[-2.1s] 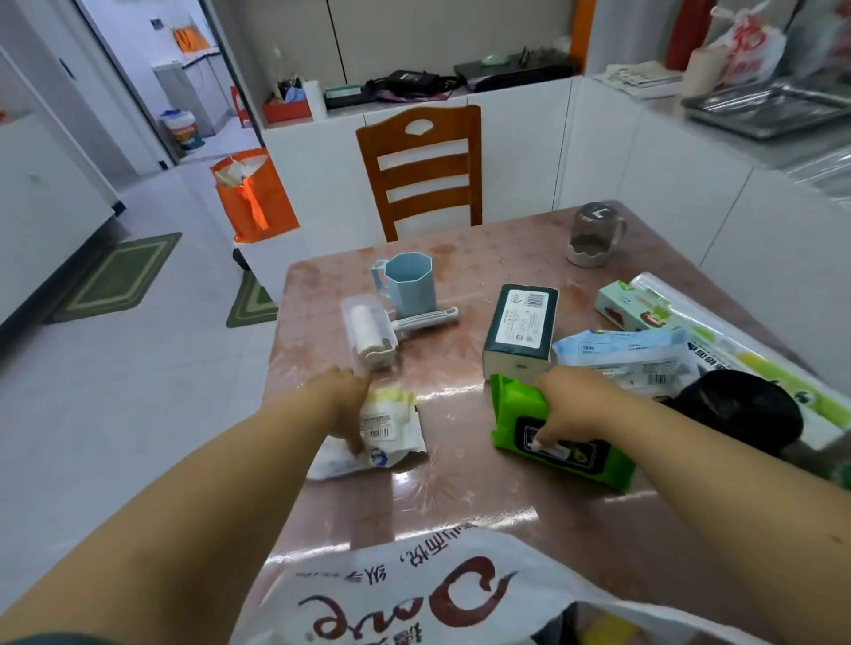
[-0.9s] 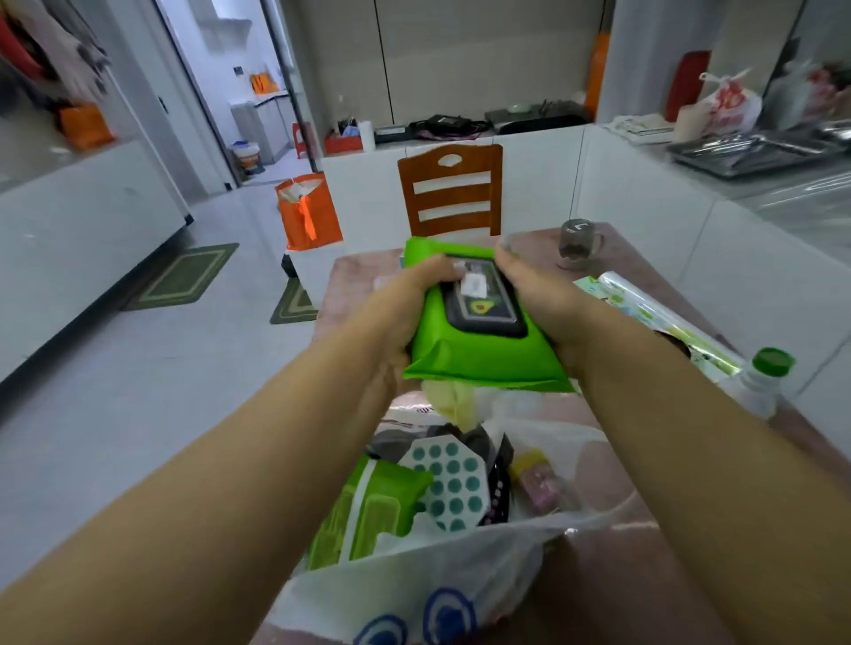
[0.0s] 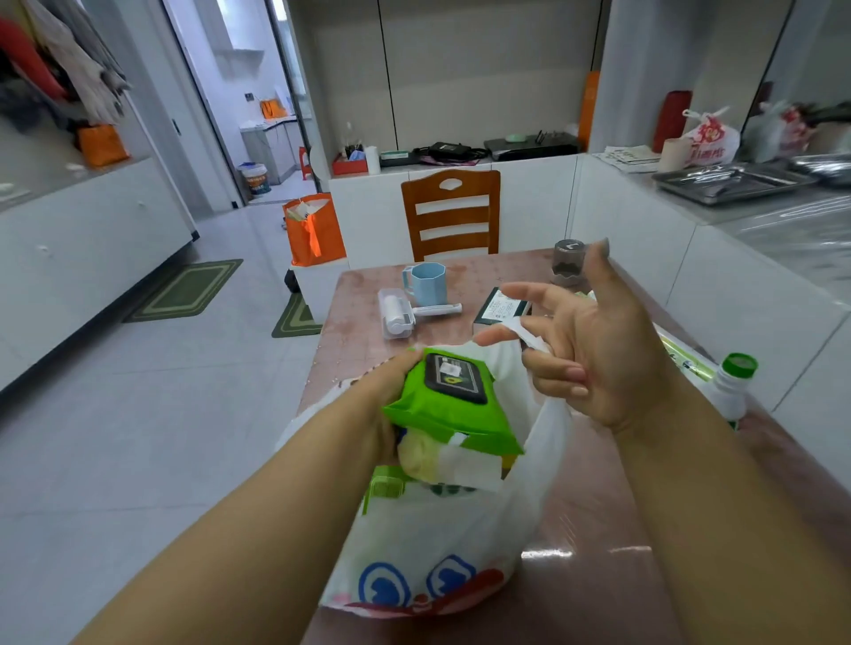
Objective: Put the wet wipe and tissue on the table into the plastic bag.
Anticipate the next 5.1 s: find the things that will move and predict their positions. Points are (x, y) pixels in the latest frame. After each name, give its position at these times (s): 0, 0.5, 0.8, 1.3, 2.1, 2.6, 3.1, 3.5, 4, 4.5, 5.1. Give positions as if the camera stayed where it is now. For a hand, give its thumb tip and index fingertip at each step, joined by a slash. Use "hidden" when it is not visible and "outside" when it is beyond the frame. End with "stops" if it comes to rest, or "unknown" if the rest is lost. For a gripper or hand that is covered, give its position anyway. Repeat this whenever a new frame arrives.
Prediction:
green wet wipe pack: (452, 396) (468, 448) stops
yellow and white wipe pack: (445, 460) (390, 440) (392, 470) stops
blue and white wipe pack: (559, 333) (559, 333) (559, 333) (559, 333) (553, 342) (523, 235) (419, 362) (400, 457) (342, 440) (335, 440) (336, 447)
white printed plastic bag: (432, 499) (428, 501) (424, 502) (413, 469) (440, 502) (440, 502) (440, 502) (440, 502) (440, 502) (429, 496) (421, 489)
left hand: (443, 363)/(461, 392) (354, 392)/(355, 407) (409, 392)/(408, 401) (454, 284)/(444, 314) (491, 300)/(482, 313) (442, 264)/(437, 276) (348, 350)/(314, 359) (304, 352)/(296, 450) (311, 349)/(328, 399) (258, 396)/(248, 379) (252, 280)/(272, 281)
right hand: (593, 239)/(496, 290) (595, 234)/(513, 281) (574, 235)/(501, 281) (572, 226)/(550, 290) (555, 334)/(557, 321) (529, 208)/(549, 209) (419, 275)/(443, 297) (424, 395)/(434, 394) (375, 403)/(380, 421) (348, 409)/(349, 391) (332, 431)/(336, 411)

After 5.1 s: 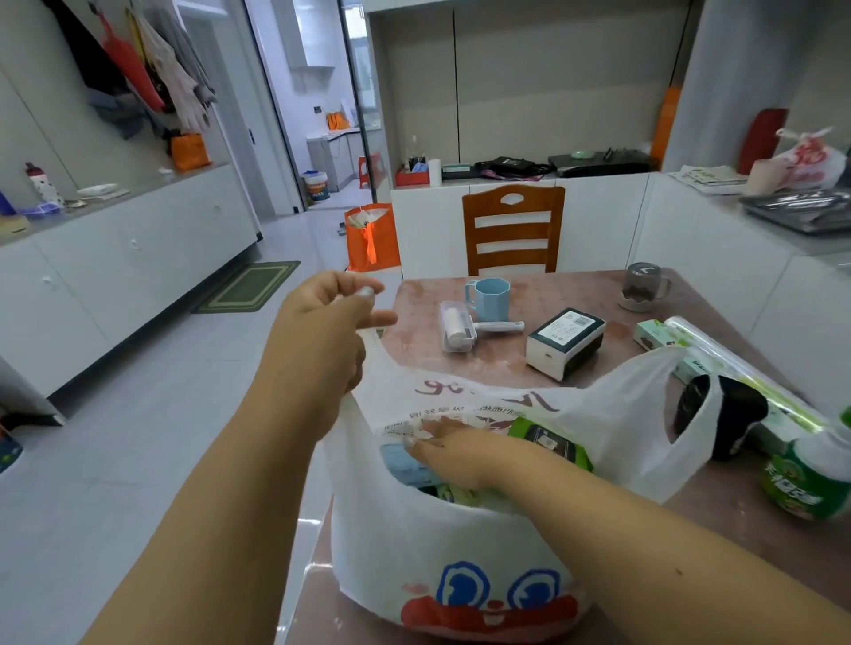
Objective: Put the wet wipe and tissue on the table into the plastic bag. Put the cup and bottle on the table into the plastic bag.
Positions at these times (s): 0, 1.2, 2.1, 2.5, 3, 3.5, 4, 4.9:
blue and white wipe pack: (410, 460) hidden hidden (435, 462) stops
dark green and white tissue pack: (565, 343) (565, 343) (572, 337) (580, 287) (566, 351) (598, 417) (579, 406) (614, 453)
white printed plastic bag: (485, 512) (602, 415) (602, 415) (602, 415) (602, 415) (493, 516) (476, 482) (497, 506)
left hand: (364, 293)/(382, 296) (569, 262)/(532, 265) (580, 339)/(550, 336) (591, 264)/(556, 267) (558, 315)/(514, 322) (609, 426)/(554, 373) (587, 437)/(577, 383) (602, 322)/(587, 354)
right hand: (409, 444)/(409, 423) (626, 248)/(618, 285) (630, 315)/(644, 332) (646, 256)/(638, 302) (682, 333)/(725, 343) (762, 283)/(660, 299) (825, 252)/(672, 250) (691, 363)/(713, 359)

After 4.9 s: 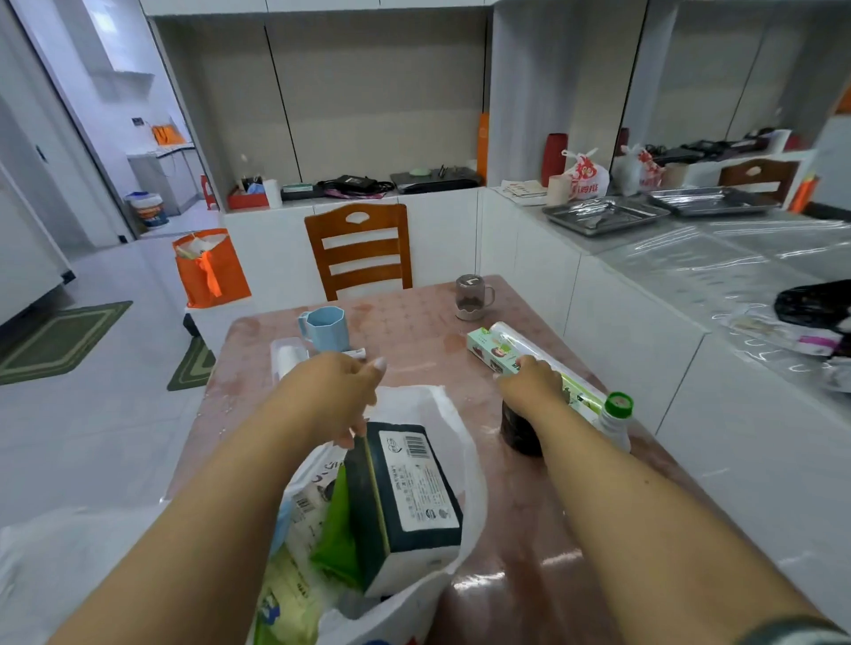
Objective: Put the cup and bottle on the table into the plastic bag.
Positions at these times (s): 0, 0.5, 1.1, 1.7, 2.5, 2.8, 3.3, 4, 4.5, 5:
black cup: (521, 426) (504, 422) (254, 509) (269, 480) (282, 479) stops
light blue mug: (326, 328) (326, 328) (326, 328) (326, 328) (326, 328) (326, 328) (326, 328) (333, 317) (357, 304) (318, 258)
clear mug with beige handle: (471, 297) (471, 297) (471, 297) (471, 297) (471, 297) (471, 297) (471, 297) (458, 290) (435, 319) (397, 215)
white printed plastic bag: (372, 545) (372, 545) (372, 545) (334, 578) (371, 512) stops
left hand: (381, 363)/(373, 400) (355, 349)/(355, 385) (188, 458)/(175, 459) (182, 416)/(155, 412) (243, 330)/(221, 339) (298, 298)/(272, 294) (321, 318)/(317, 305) (334, 329)/(326, 331) (355, 313)/(351, 316) (333, 232)/(309, 257)
right hand: (496, 374)/(517, 365) (487, 410)/(511, 384) (213, 501)/(240, 407) (238, 490)/(282, 436) (159, 287)/(222, 339) (377, 225)/(389, 273) (455, 285)/(465, 284) (448, 294)/(466, 279) (426, 326)/(445, 301) (381, 177)/(403, 205)

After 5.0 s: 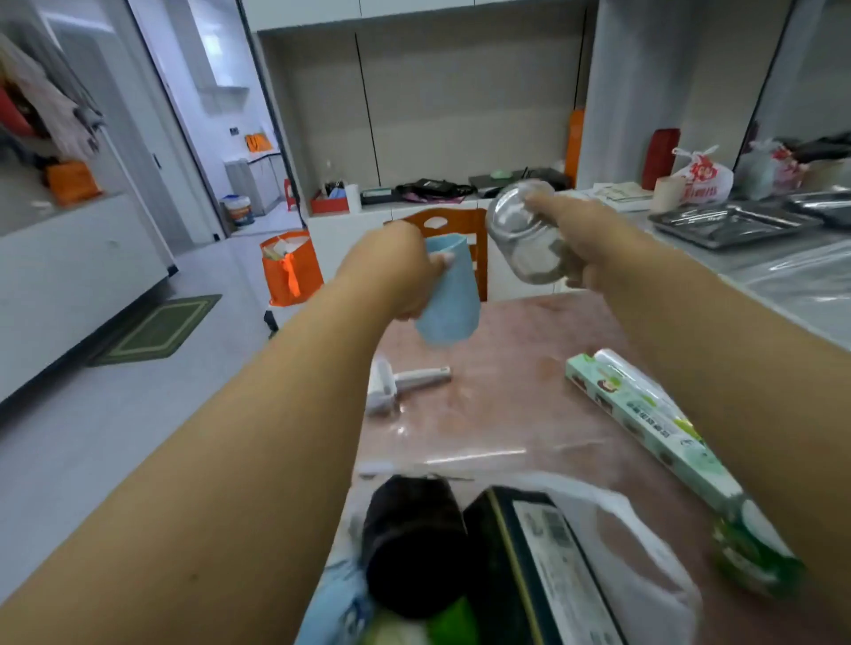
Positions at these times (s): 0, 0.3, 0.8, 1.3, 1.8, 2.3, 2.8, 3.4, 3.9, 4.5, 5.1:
light blue mug: (447, 289) (422, 414) outside (434, 521) stops
clear mug with beige handle: (529, 233) (507, 294) (439, 542) (336, 582) (410, 588) (440, 602) (394, 623) (487, 462) stops
white printed plastic bag: (499, 565) (499, 565) (499, 565) outside outside outside outside outside (394, 564) (489, 489) (480, 483)
left hand: (453, 253)/(422, 278) (420, 385)/(366, 428) outside/(356, 602) outside/(142, 576) (253, 640)/outside outside (7, 523)/(150, 539) (21, 447)/(148, 467) (168, 330)/(243, 366) (360, 308)/(364, 324) (391, 313)/(394, 331)
right hand: (516, 188)/(529, 219) (495, 247)/(484, 287) (423, 553)/(440, 531) outside/(326, 542) (370, 636)/(370, 573) (433, 535)/(374, 591) (352, 604)/(324, 596) (264, 596)/(297, 508) (561, 349)/(566, 303) (673, 268)/(631, 306) (655, 287)/(638, 335)

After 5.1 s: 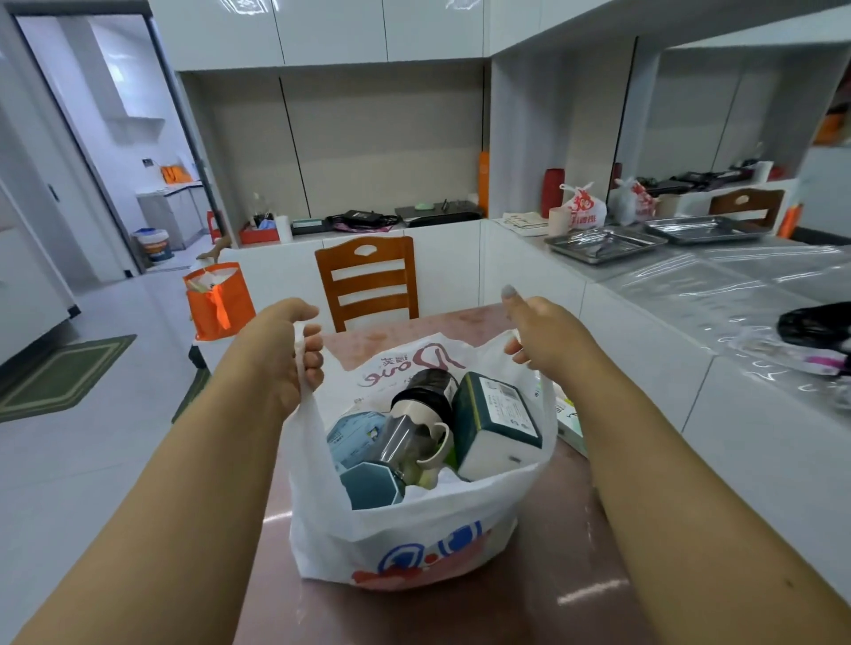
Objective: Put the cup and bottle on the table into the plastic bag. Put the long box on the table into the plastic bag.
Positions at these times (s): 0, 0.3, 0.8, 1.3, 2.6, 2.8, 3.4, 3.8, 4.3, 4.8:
white and green bottle: (625, 478) (625, 478) (627, 478) (548, 246) (310, 420) (307, 422) (307, 435) stops
white lint roller: (316, 392) (316, 392) (316, 392) (316, 392) (316, 392) (316, 392) (316, 392) (316, 392) (319, 385) (316, 340)
left hand: (318, 312)/(321, 328) (305, 319)/(308, 330) (315, 329)/(317, 335) (275, 308)/(297, 326) (242, 310)/(292, 342) (222, 311)/(281, 339) (251, 290)/(261, 320) (320, 324)/(314, 341) (341, 395)/(308, 365) (323, 349)/(301, 326)
right hand: (505, 282)/(505, 319) (589, 335)/(591, 345) (612, 446)/(619, 423) (586, 165)/(617, 160) (297, 437)/(296, 439) (300, 446)/(298, 445) (367, 231)/(358, 286) (364, 264)/(381, 300) (375, 302)/(386, 331) (380, 259)/(384, 296)

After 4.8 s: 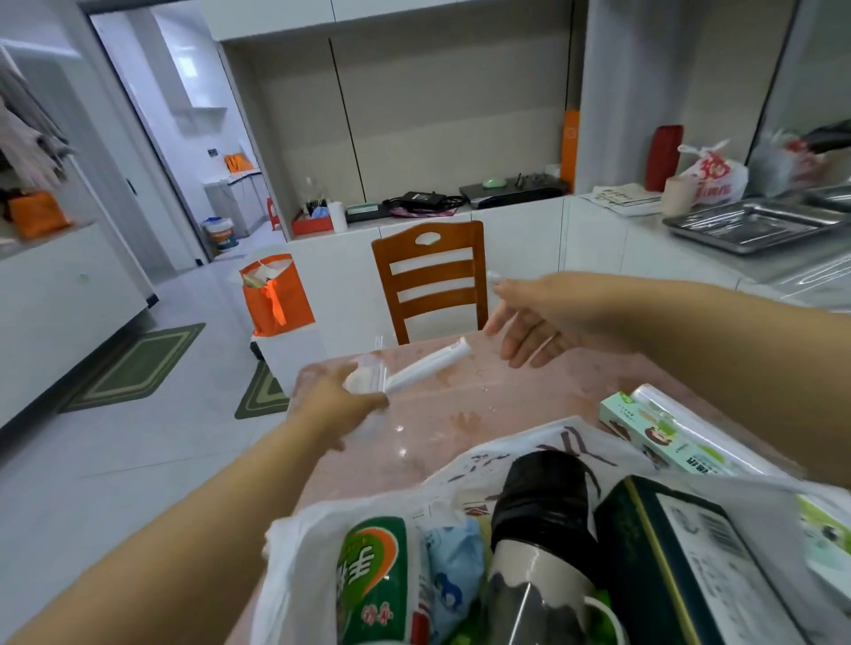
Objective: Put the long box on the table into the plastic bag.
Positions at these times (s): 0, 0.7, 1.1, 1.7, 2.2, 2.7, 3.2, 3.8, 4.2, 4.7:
white lint roller: (379, 383) (606, 621) (540, 622) (530, 568) (569, 574) stops
long green box with wrap roll: (705, 452) (705, 452) (705, 452) (705, 452) (705, 452) (705, 452) (745, 464) outside hidden outside
white printed plastic bag: (545, 552) (545, 552) (545, 552) (501, 591) (524, 563) (524, 563) (524, 563) (524, 563) (524, 563) (499, 568)
left hand: (389, 399)/(358, 361) (681, 640)/(559, 501) outside/(472, 560) (528, 626)/(494, 523) (640, 461)/(593, 430) (699, 304)/(674, 331) (678, 338)/(657, 361) (608, 280)/(600, 307) (428, 366)/(427, 358) (242, 540)/(246, 578)
right hand: (484, 282)/(488, 339) outside outside outside outside/(797, 403) (762, 360)/(759, 393) (688, 490)/(721, 421) (714, 269)/(749, 214) (656, 87)/(580, 77) (499, 628)/(436, 320)

